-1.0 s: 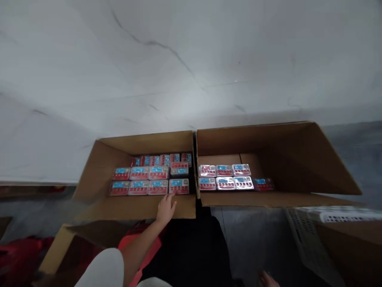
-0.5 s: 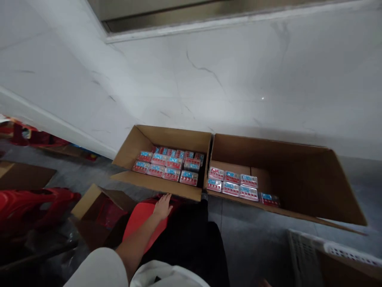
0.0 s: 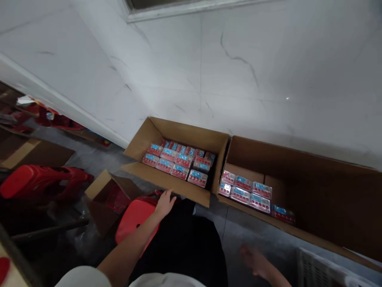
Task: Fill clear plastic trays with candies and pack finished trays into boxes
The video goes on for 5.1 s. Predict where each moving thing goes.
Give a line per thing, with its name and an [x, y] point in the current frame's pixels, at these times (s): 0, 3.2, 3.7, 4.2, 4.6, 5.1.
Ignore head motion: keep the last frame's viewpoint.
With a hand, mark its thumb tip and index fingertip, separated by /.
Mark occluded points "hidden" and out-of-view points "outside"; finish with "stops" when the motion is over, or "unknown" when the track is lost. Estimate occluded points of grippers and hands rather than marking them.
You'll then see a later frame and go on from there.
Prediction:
stack of clear candy trays: [202, 163] [199, 161] [199, 158] [196, 150] [191, 153] [188, 155]
left hand: [175, 197]/[174, 189] [201, 162]/[198, 165] [202, 159]/[200, 163] unknown

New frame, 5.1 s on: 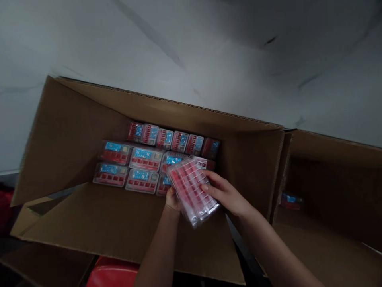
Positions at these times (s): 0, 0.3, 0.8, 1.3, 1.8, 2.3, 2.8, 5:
stack of clear candy trays: [192, 191] [194, 191] [193, 181] [173, 171] [148, 176] [141, 171] [136, 166] [131, 132]
left hand: [173, 184]/[186, 180] [175, 180]/[190, 178] [186, 181]/[188, 172] [155, 175]/[154, 156] [134, 182]/[137, 160] [126, 175]/[130, 155] [121, 169]/[127, 152] unknown
right hand: [204, 187]/[198, 172] [205, 188]/[199, 173] [199, 188]/[204, 162] [179, 172]/[176, 164] [148, 174]/[150, 160] [144, 165]/[146, 154] [135, 164]/[140, 155] [162, 141]/[162, 139]

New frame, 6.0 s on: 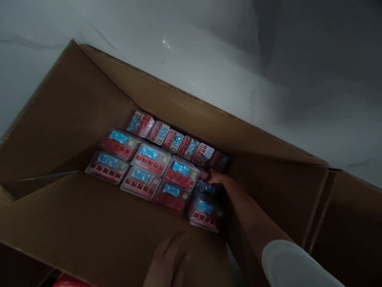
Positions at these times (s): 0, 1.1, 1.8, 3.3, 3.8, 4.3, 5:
stack of clear candy trays: [207, 183] [208, 183] [208, 182] [221, 218] [188, 257] [177, 269] [162, 209]
left hand: [184, 256]/[188, 236] [191, 242]/[194, 226] [195, 237]/[198, 223] [231, 244]/[187, 190] [166, 274]/[174, 228] [152, 231]/[167, 235] [142, 212]/[154, 189]
right hand: [208, 186]/[207, 174] [207, 184]/[206, 174] [207, 182]/[206, 176] [233, 229]/[219, 205] outside/[216, 212] outside/[200, 236] [156, 245]/[178, 178]

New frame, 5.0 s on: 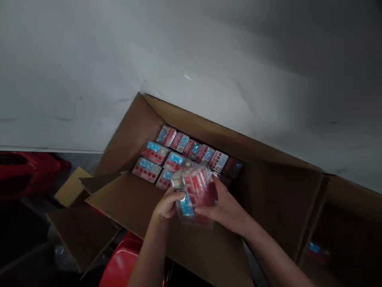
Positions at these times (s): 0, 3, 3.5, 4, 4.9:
stack of clear candy trays: [195, 195] [167, 135] stops
thin stack of clear candy trays: [225, 183] [225, 183] [227, 179] [231, 177] [352, 229]
left hand: [185, 195]/[188, 183] [205, 226]/[208, 216] [209, 225]/[213, 216] [211, 222]/[214, 214] [218, 197]/[215, 189]

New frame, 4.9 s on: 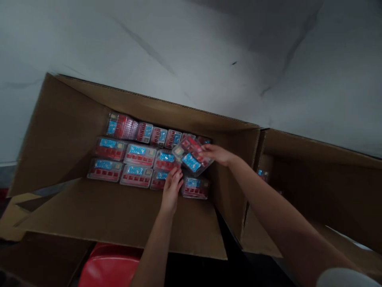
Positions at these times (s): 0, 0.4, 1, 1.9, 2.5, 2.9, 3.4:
thin stack of clear candy trays: [193, 155] [183, 193] [190, 197] [192, 195] [196, 184] [212, 177] [189, 187]
left hand: [177, 175]/[177, 169] [171, 193]/[168, 183] [172, 196]/[170, 186] [174, 195]/[172, 185] [180, 196]/[174, 184] [185, 190]/[181, 181] [178, 189]/[172, 177]
right hand: [198, 155]/[199, 153] [185, 188]/[184, 177] [192, 198]/[190, 183] [198, 195]/[196, 183] [198, 193]/[200, 179] [207, 186]/[207, 177] [197, 182]/[194, 174]

